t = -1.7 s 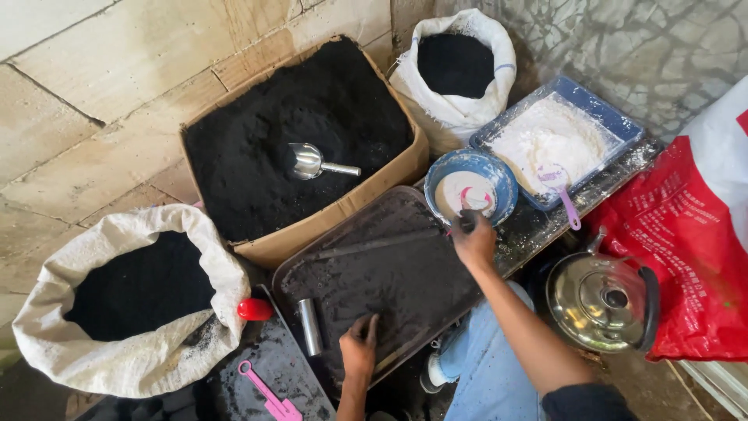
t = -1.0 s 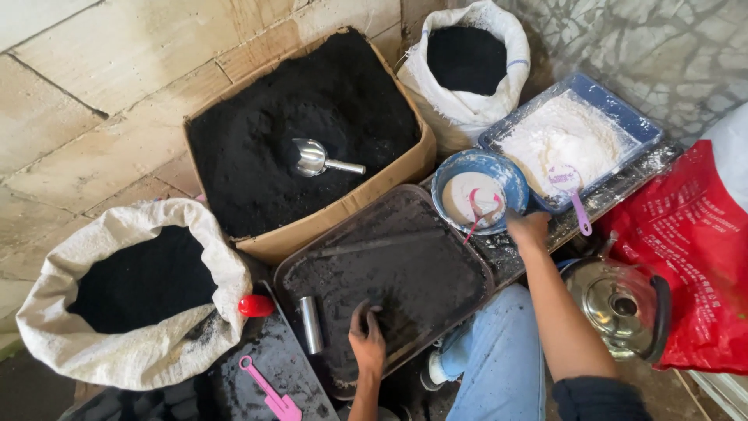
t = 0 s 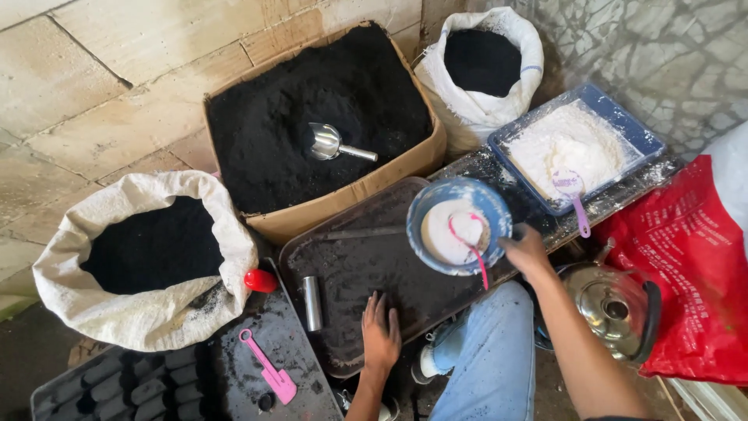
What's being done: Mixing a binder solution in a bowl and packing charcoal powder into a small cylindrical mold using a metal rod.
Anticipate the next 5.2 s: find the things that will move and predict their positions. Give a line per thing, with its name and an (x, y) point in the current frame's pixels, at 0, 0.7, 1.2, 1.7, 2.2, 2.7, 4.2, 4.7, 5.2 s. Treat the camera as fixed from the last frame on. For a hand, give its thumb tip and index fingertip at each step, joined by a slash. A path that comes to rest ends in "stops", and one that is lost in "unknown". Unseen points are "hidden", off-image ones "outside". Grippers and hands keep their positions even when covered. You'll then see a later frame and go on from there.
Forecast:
round blue plastic bowl: (458, 226) (393, 292) (393, 290) (399, 293) (396, 289) (394, 291) (397, 292) stops
bright pink mixing spoon: (472, 246) (404, 287) (399, 284) (402, 270) (405, 269) (392, 267) (387, 303) (413, 286) (420, 273)
left hand: (392, 311)/(384, 295) (368, 315)/(360, 318) (366, 314)/(363, 311) (347, 323)/(369, 310) (360, 312)/(353, 301) (359, 312)/(351, 299) (363, 314)/(352, 304) (364, 316)/(353, 304) (364, 319)/(350, 309)
right hand: (493, 240)/(503, 233) (434, 301)/(429, 302) (421, 301)/(426, 302) (418, 268)/(423, 263) (427, 273)/(432, 278) (409, 264)/(417, 266) (420, 303)/(405, 300) (444, 295)/(429, 285) (447, 278)/(442, 280)

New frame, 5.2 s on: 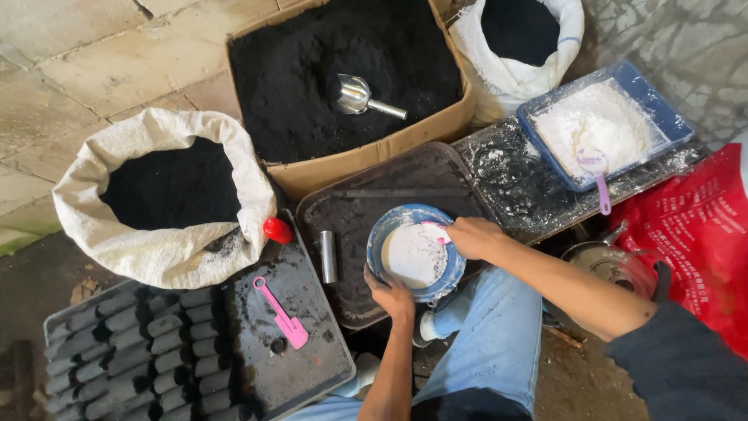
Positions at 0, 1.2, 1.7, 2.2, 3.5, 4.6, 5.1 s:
round blue plastic bowl: (416, 251) (415, 253) (415, 251) (405, 248) stops
bright pink mixing spoon: (438, 234) (435, 231) (422, 227) (384, 247) (422, 269) (399, 223) (389, 243)
left hand: (378, 274)/(363, 264) (377, 274)/(366, 264) (377, 273)/(367, 263) (365, 269)/(357, 260) (367, 270)/(359, 265) (362, 261)/(357, 253) (361, 258)/(356, 250)
right hand: (464, 240)/(458, 243) (449, 252)/(449, 252) (429, 237)/(433, 232) (410, 252)/(403, 250) (436, 275)/(445, 276) (413, 224)/(414, 225) (405, 241)/(413, 250)

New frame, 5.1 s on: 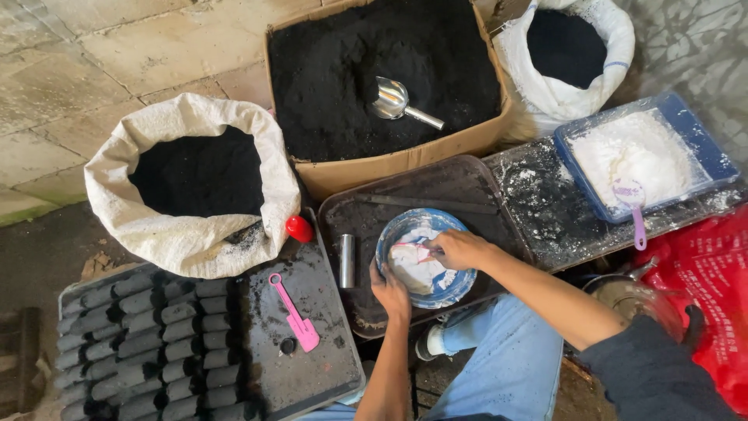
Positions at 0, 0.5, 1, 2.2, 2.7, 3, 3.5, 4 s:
bright pink mixing spoon: (414, 251) (437, 282) (423, 270) (412, 260) (447, 287) (458, 247) (455, 250) (418, 266)
right hand: (431, 251)/(438, 261) (473, 289)/(455, 279) (455, 280)/(440, 268) (441, 273)/(432, 268) (483, 292)/(461, 282) (486, 275)/(482, 270) (470, 263)/(477, 266) (437, 268)/(439, 269)

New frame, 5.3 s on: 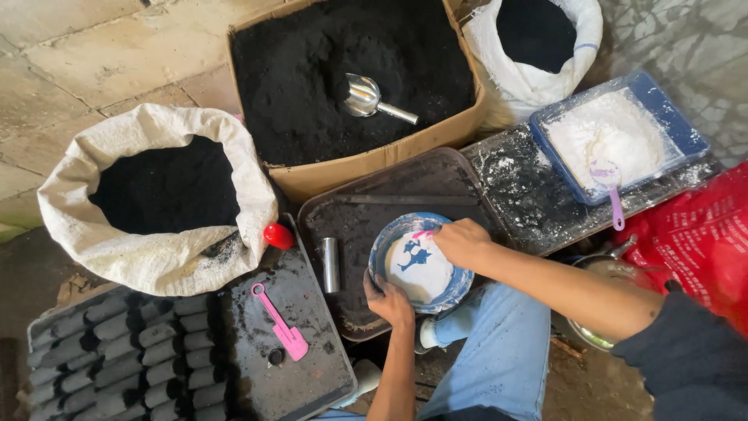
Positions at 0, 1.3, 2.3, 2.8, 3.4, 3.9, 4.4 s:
bright pink mixing spoon: (425, 235) (430, 276) (423, 249) (431, 230) (401, 241) (399, 258) (402, 277)
left hand: (376, 277)/(369, 270) (377, 277)/(369, 272) (372, 268)/(365, 258) (371, 272)/(367, 264) (364, 266)/(363, 257) stops
right hand: (447, 246)/(446, 246) (439, 286)/(443, 284) (454, 260)/(441, 250) (449, 250)/(448, 243) (413, 239)/(416, 239) (410, 257)/(410, 255) (435, 281)/(423, 276)

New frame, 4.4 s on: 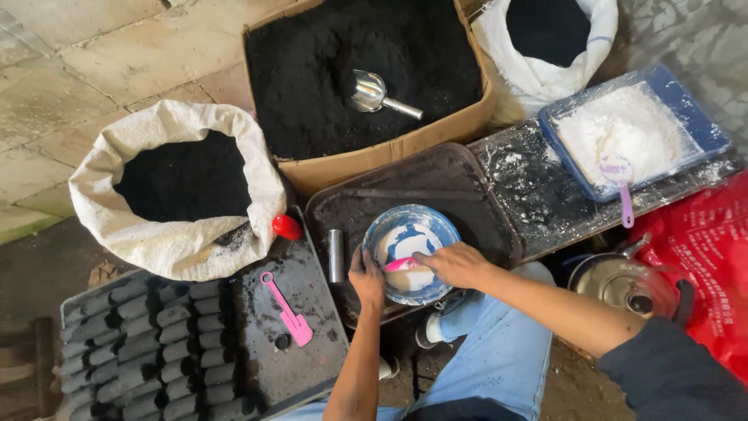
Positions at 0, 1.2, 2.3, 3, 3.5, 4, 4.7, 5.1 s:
bright pink mixing spoon: (402, 264) (415, 232) (394, 267) (433, 250) (427, 267) (419, 221) (436, 247) (425, 267)
left hand: (366, 252)/(366, 243) (360, 265)/(360, 258) (358, 266)/(360, 258) (359, 265)/(357, 260) (360, 265)/(358, 259) (367, 258)/(366, 252) (372, 271)/(367, 267) (372, 272)/(368, 265)
right hand: (434, 269)/(423, 264) (431, 235)/(438, 236) (427, 277)/(417, 271) (468, 256)/(454, 251) (453, 267)/(444, 265) (452, 233)/(441, 224) (456, 250)/(460, 249) (435, 275)/(446, 276)

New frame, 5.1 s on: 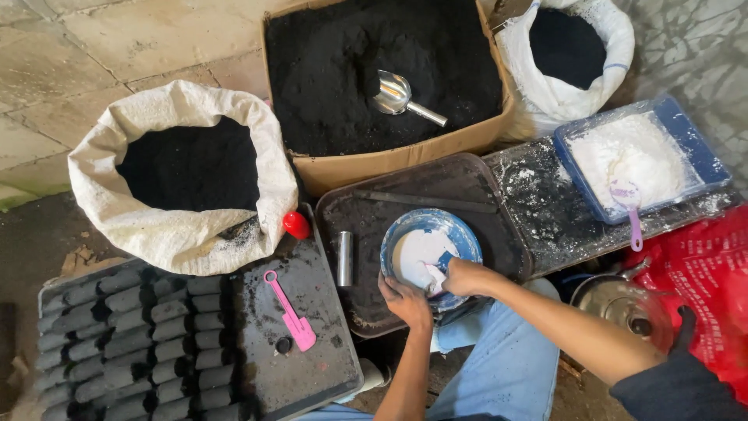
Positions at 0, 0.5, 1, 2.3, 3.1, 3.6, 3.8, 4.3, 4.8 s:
bright pink mixing spoon: (435, 277) (417, 271) (408, 259) (445, 263) (441, 233) (437, 237) (434, 241) (414, 258) (445, 254)
right hand: (446, 286)/(455, 288) (427, 281)/(436, 274) (425, 263)/(432, 267) (469, 276)/(473, 265) (458, 238)/(463, 242) (448, 235)/(459, 245) (442, 239)/(455, 249) (445, 280)/(444, 279) (475, 267)/(471, 263)

